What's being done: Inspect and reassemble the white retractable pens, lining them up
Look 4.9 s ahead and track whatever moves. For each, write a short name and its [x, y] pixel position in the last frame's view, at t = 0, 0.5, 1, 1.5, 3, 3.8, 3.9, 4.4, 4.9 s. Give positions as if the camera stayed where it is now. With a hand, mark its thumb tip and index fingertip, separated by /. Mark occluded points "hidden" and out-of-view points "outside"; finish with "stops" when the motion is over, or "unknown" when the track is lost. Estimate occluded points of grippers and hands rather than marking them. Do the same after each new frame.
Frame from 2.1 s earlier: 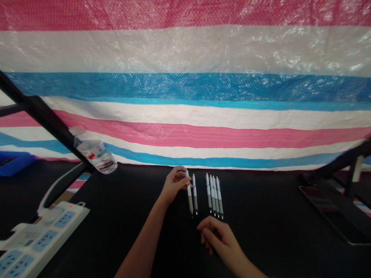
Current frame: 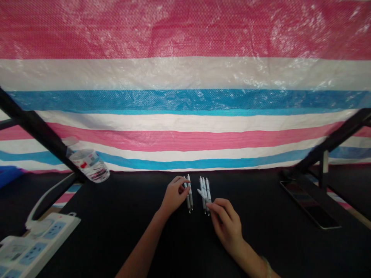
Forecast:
white retractable pen with grey grip: [204, 197] [201, 207] [188, 217] [188, 226] [191, 223] [192, 223] [192, 223] [192, 219] [191, 219]
left hand: [190, 187]/[192, 183] [190, 213]/[190, 193] [183, 211]/[179, 216] [184, 221]/[180, 226] [179, 222]/[176, 226] [180, 221]/[177, 225] [179, 220]/[176, 226] [175, 217]/[173, 221] [182, 220]/[177, 224]
right hand: [214, 210]/[207, 205] [222, 208]/[222, 209] [205, 215]/[197, 226] [201, 226]/[199, 238] [208, 224]/[210, 235] [209, 220]/[211, 231] [210, 223]/[211, 228] [226, 219]/[227, 222] [210, 222]/[208, 220]

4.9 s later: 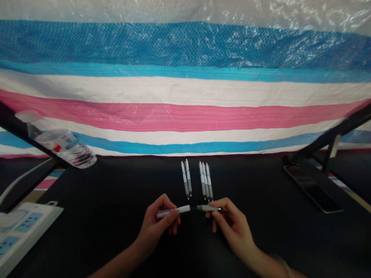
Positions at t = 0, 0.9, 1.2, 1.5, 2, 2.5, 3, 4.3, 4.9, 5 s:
white retractable pen with grey grip: [189, 208] [186, 215] [186, 213] [186, 215] [190, 216] [189, 217] [186, 211] [181, 217] [184, 217] [184, 214]
left hand: [179, 210]/[174, 214] [182, 212]/[175, 214] [181, 211]/[175, 214] [182, 211]/[176, 215] [185, 218]/[181, 216] [184, 218]/[182, 215] [182, 212]/[180, 208] [183, 204]/[176, 185] [185, 204]/[179, 186] [184, 200]/[179, 182]
right hand: [212, 212]/[208, 209] [209, 214]/[210, 232] [207, 216]/[207, 226] [208, 216]/[209, 230] [210, 209]/[212, 237] [209, 214]/[217, 247] [204, 216]/[203, 235] [204, 215]/[197, 221] stops

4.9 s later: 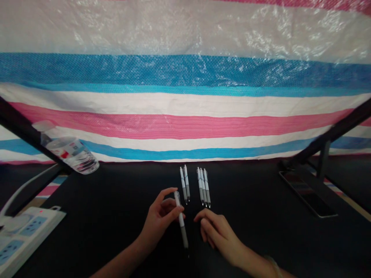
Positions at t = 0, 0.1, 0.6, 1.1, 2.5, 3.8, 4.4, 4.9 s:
white retractable pen with grey grip: [181, 220] [181, 217] [180, 187] stops
white retractable pen with grey grip: [200, 186] [200, 186] [200, 186] [200, 186] [192, 221] [189, 217] [188, 215] [186, 215]
left hand: [183, 208]/[178, 191] [183, 204]/[178, 187] [181, 178]/[177, 164] [178, 213]/[181, 198] [180, 218]/[179, 218] [174, 212]/[171, 217] [173, 211]/[170, 216] [170, 209]/[168, 214]
right hand: [200, 220]/[195, 226] [200, 220]/[195, 226] [202, 221]/[197, 227] [202, 215]/[193, 205] [214, 210]/[215, 221] [205, 214]/[206, 226] [208, 207]/[212, 226] [205, 216]/[208, 222]

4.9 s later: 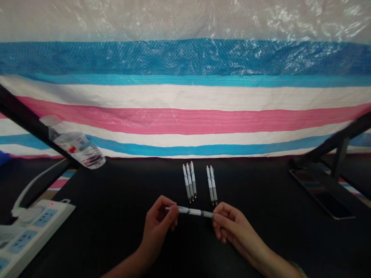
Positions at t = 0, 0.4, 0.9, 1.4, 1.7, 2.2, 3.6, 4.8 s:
white retractable pen with grey grip: [192, 212] [193, 207] [192, 205] [195, 211] [195, 215] [192, 211] [193, 214] [182, 215]
left hand: [177, 205]/[175, 210] [173, 203]/[172, 210] [173, 201]/[171, 208] [180, 205]/[178, 210] [181, 207]/[179, 211] [176, 205]/[175, 211] [178, 208]/[178, 209] [182, 200]/[175, 185]
right hand: [213, 213]/[216, 220] [227, 205]/[230, 210] [228, 205]/[232, 211] [215, 213]/[212, 213] [220, 214]/[221, 235] [213, 215]/[210, 217] [213, 212]/[218, 233] [206, 222]/[204, 230]

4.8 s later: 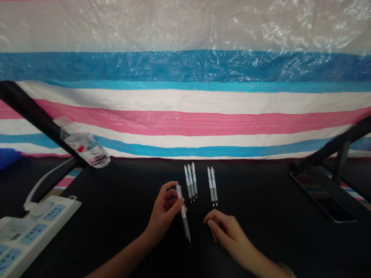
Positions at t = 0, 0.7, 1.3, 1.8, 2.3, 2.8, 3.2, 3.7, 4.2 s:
white retractable pen with grey grip: [183, 213] [184, 212] [184, 211] [185, 186] stops
white retractable pen with grey grip: [210, 186] [210, 186] [210, 186] [210, 186] [210, 186] [220, 204] [206, 213] [194, 220] [198, 223]
left hand: [183, 199]/[177, 184] [184, 199]/[177, 185] [185, 197]/[178, 181] [184, 180]/[181, 166] [189, 219]/[194, 205] [179, 211]/[181, 199] [189, 222]/[191, 208] [182, 214]/[181, 218] [183, 215]/[179, 227]
right hand: [206, 220]/[204, 228] [206, 221]/[205, 229] [206, 220]/[204, 227] [210, 217]/[207, 223] [209, 212]/[205, 207] [235, 213]/[241, 216] [228, 202]/[230, 210] [212, 212]/[207, 227] [214, 227]/[209, 223]

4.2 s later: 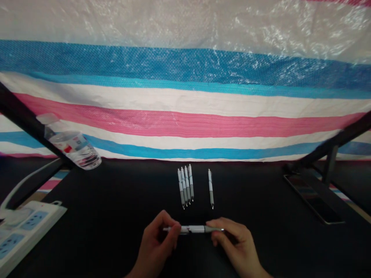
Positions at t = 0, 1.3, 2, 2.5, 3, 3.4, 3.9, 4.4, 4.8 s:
white retractable pen with grey grip: [194, 229] [190, 224] [190, 219] [191, 222] [192, 225] [189, 222] [189, 224] [179, 215] [177, 222]
left hand: [178, 221]/[174, 234] [172, 219]/[170, 230] [165, 213]/[163, 223] [171, 215]/[169, 225] [177, 217]/[174, 223] [175, 215]/[172, 224] [176, 216]/[173, 222] [179, 212]/[181, 204] [179, 208]/[174, 188]
right hand: [210, 233]/[205, 229] [215, 224]/[212, 230] [230, 217]/[229, 219] [221, 224]/[220, 223] [216, 224]/[211, 241] [214, 224]/[208, 221] [210, 226]/[214, 246] [194, 248]/[195, 253] [199, 236]/[194, 239]

